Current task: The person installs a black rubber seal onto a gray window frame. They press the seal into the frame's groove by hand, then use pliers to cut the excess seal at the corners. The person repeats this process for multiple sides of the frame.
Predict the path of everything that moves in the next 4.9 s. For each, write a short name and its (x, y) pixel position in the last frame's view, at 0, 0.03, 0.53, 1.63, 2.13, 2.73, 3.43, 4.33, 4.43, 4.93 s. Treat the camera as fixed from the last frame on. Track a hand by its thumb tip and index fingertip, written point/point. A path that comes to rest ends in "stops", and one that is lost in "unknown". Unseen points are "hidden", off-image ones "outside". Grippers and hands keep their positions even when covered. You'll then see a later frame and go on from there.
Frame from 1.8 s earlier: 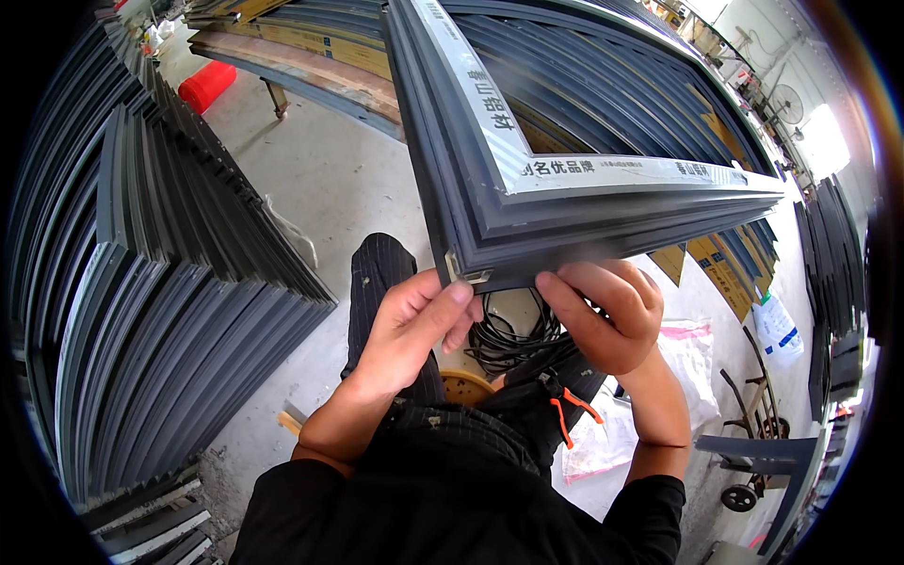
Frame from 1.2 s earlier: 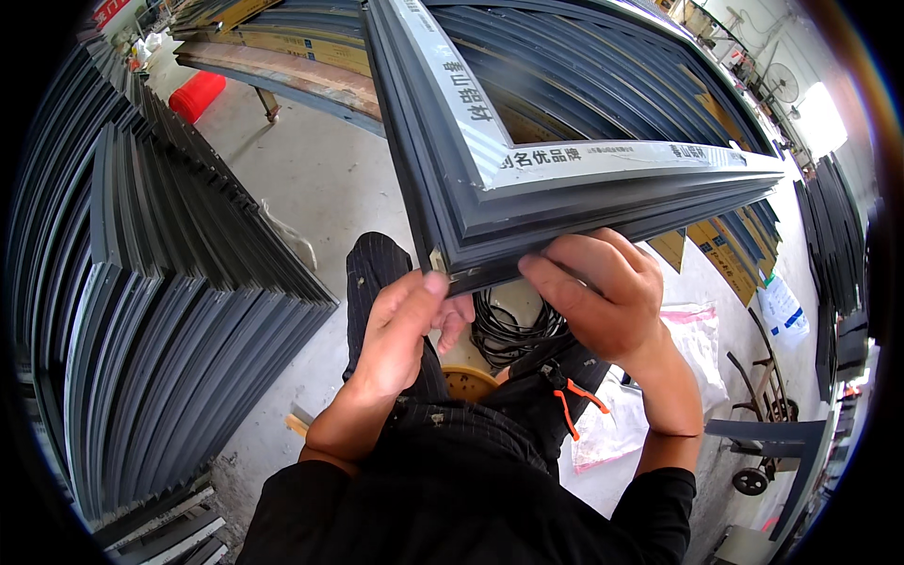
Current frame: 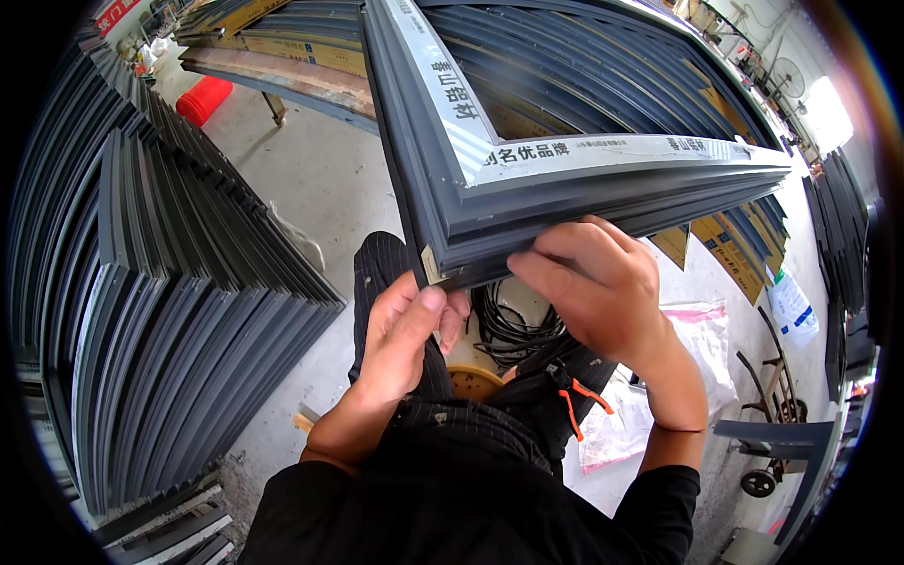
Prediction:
gray window frame: (530, 177) (530, 177) (530, 177) (590, 163) (496, 91) (560, 122) (519, 100) stops
black rubber seal strip: (480, 275) (481, 276) (482, 275) (671, 177) (459, 140) (528, 202) (513, 192) (542, 231) (549, 212) (548, 161)
left hand: (436, 287)/(460, 300) (435, 281)/(457, 301) (455, 279)/(470, 297) (427, 251)/(455, 290) (249, 105)/(258, 132) (240, 105)/(250, 132) (255, 102)/(270, 123) (255, 102)/(267, 124) (256, 103)/(268, 125) (270, 101)/(277, 122)
right hand: (546, 283)/(523, 264) (544, 282)/(522, 264) (539, 284)/(520, 266) (720, 137)/(715, 132) (638, 164)/(629, 112) (777, 309)/(788, 299) (805, 215)/(792, 224) (828, 377)/(821, 376) (831, 395)/(820, 399) (816, 233)/(804, 222)

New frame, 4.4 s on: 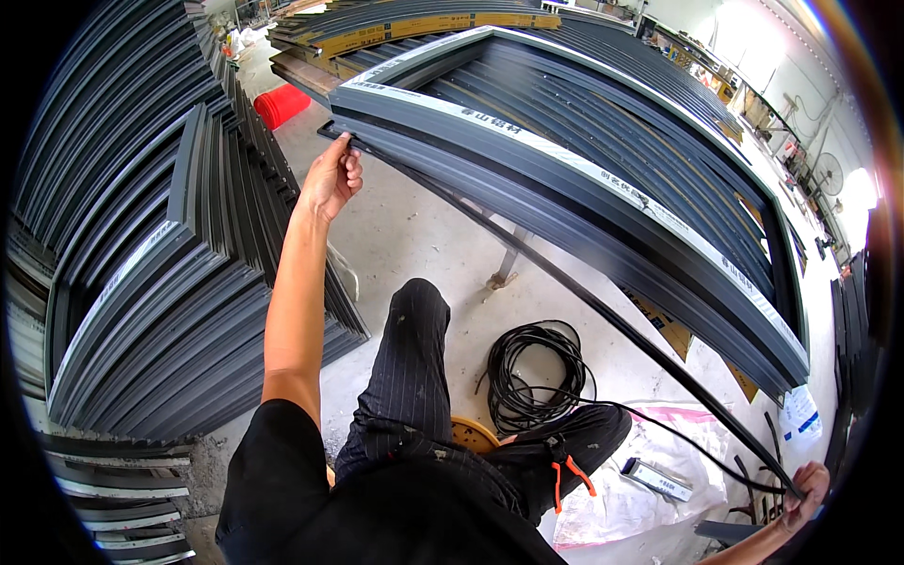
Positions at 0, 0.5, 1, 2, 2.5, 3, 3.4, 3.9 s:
black rubber seal strip: (572, 288) (583, 246) (578, 247) (607, 237) (607, 239) (616, 292) (621, 259) (600, 321)
left hand: (344, 133)/(350, 156) (356, 135)/(358, 155) (373, 144)/(379, 173) (424, 184)/(423, 166) (417, 181)/(417, 169) (424, 183)/(425, 164) (425, 182)/(427, 166) (426, 182)/(417, 167)
right hand: (814, 485)/(803, 491) (822, 331)/(813, 321) (812, 322)/(802, 337) (831, 341)/(819, 365) (832, 342)/(821, 368) unknown

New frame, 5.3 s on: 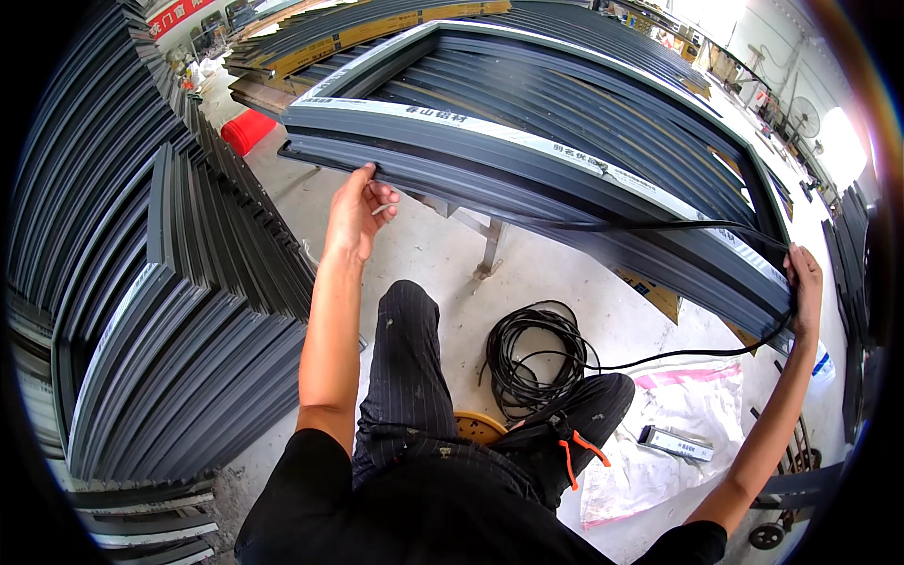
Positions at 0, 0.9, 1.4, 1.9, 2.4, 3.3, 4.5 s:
black rubber seal strip: (586, 227) (596, 312) (583, 347) (594, 234) (596, 241) (595, 245) (648, 260)
left hand: (367, 165)/(376, 180) (375, 167)/(380, 187) (381, 164)/(380, 186) (396, 165)/(392, 192) (391, 166)/(400, 196) (413, 173)/(429, 198) (561, 223)/(560, 270)
right hand: (796, 245)/(791, 268) (799, 458)/(792, 456) (770, 541)/(774, 526) (804, 309)/(795, 312) (804, 317)/(795, 324) (800, 333)/(791, 342) (793, 264)/(782, 268)

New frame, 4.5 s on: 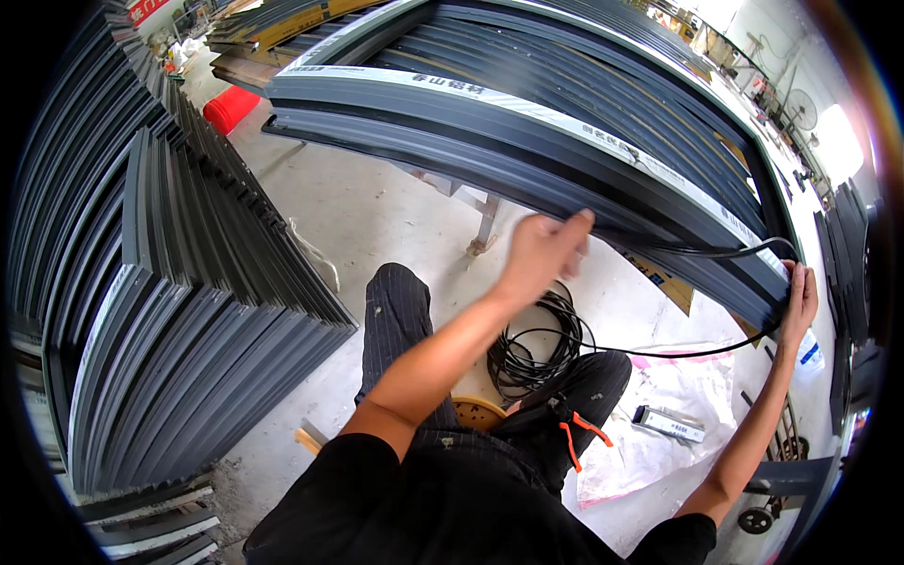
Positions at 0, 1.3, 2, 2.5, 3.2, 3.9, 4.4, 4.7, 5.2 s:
gray window frame: (544, 144) (572, 157) (575, 170) (603, 191) stops
black rubber seal strip: (664, 250) (646, 246) (668, 287) (703, 314) (732, 342) (727, 347) (734, 359) (736, 357) (747, 369)
left hand: (581, 208)/(577, 258) (489, 172)/(491, 153) (541, 208)/(545, 184) (623, 268)/(635, 250) (689, 324)/(708, 317) (671, 303)/(688, 303) (700, 330)/(713, 331) (703, 334)/(719, 335) (731, 369)/(745, 365)
right hand: (801, 265)/(789, 267) (781, 340)/(787, 340) (791, 389)/(789, 386) (775, 383)/(778, 379) (762, 382)/(766, 382) (773, 385)/(768, 389) (760, 387)/(759, 390) stops

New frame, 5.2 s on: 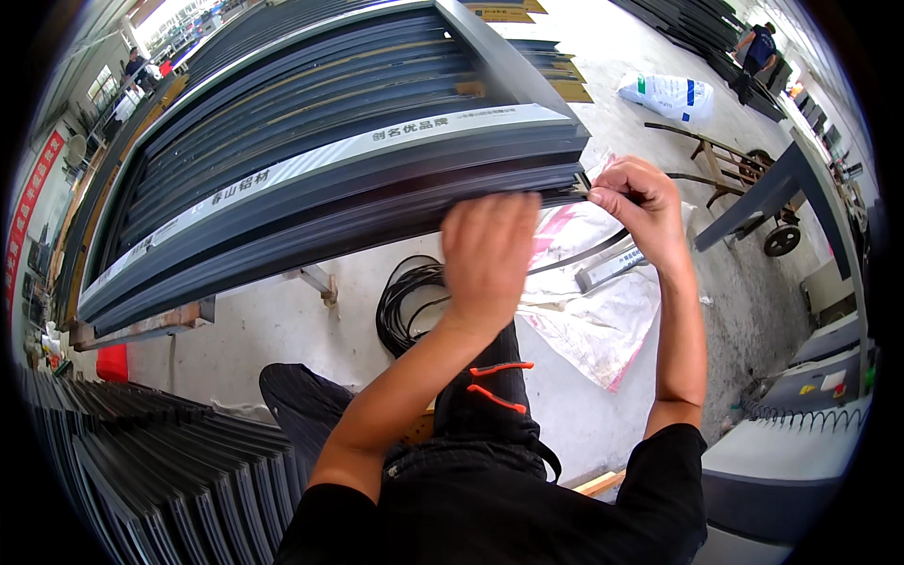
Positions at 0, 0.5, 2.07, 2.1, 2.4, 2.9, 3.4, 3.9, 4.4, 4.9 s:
gray window frame: (339, 177) (339, 177) (316, 213) (299, 206) (310, 225) (325, 229) stops
black rubber seal strip: (558, 196) (537, 204) (393, 470) (393, 470) (393, 470) (296, 449) (288, 435) (295, 415) (266, 423) (260, 420)
orange-handled pliers: (484, 381) (484, 381) (484, 381) (484, 381) (484, 381) (482, 385) (489, 385) (469, 400) (365, 428) (345, 434)
left hand: (528, 221)/(536, 202) (463, 236)/(468, 223) (151, 202)/(186, 193) (146, 200)/(179, 190) (200, 317)/(210, 319) (304, 438)/(327, 436) (308, 438)/(317, 433) (321, 431)/(321, 429) (289, 435)/(286, 434) (276, 426)/(279, 421)
right hand: (590, 198)/(601, 192) (589, 204)/(597, 192) (359, 404)/(300, 254) (336, 403)/(276, 258) (341, 328)/(295, 271) (498, 361)/(503, 346) (498, 400)/(495, 360) (483, 424)/(470, 395) (385, 450)/(349, 415) (370, 460)/(338, 420)

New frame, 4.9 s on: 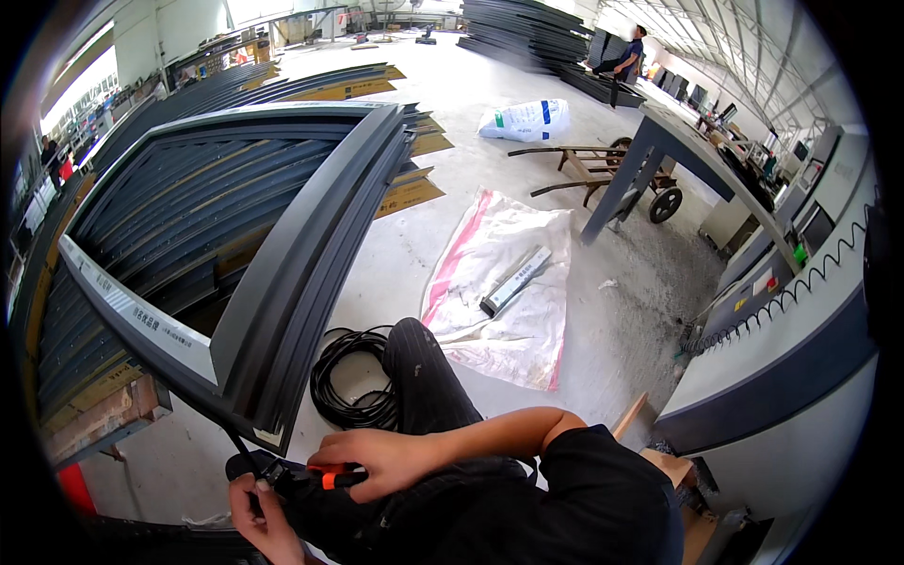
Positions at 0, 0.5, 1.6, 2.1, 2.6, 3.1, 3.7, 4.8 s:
black rubber seal strip: (249, 459) (254, 461) (258, 468) (257, 469) (257, 465) (262, 462) (294, 474) (316, 454)
orange-handled pliers: (325, 479) (377, 501) (334, 458) (333, 460) (333, 456) (353, 434) (435, 455) (395, 488)
left hand: (261, 482)/(262, 480) (269, 484)/(276, 485) (280, 478)/(274, 474) (282, 481)/(273, 475) (282, 481)/(275, 477) (288, 475)/(283, 472) (300, 469)/(302, 469) (257, 427)/(246, 423)
right hand: (357, 491)/(315, 466) (392, 514)/(369, 508) (361, 461)/(315, 441) (361, 462)/(314, 442) (358, 449)/(309, 437) (367, 430)/(333, 412) (428, 458)/(412, 429) (370, 455)/(360, 447)

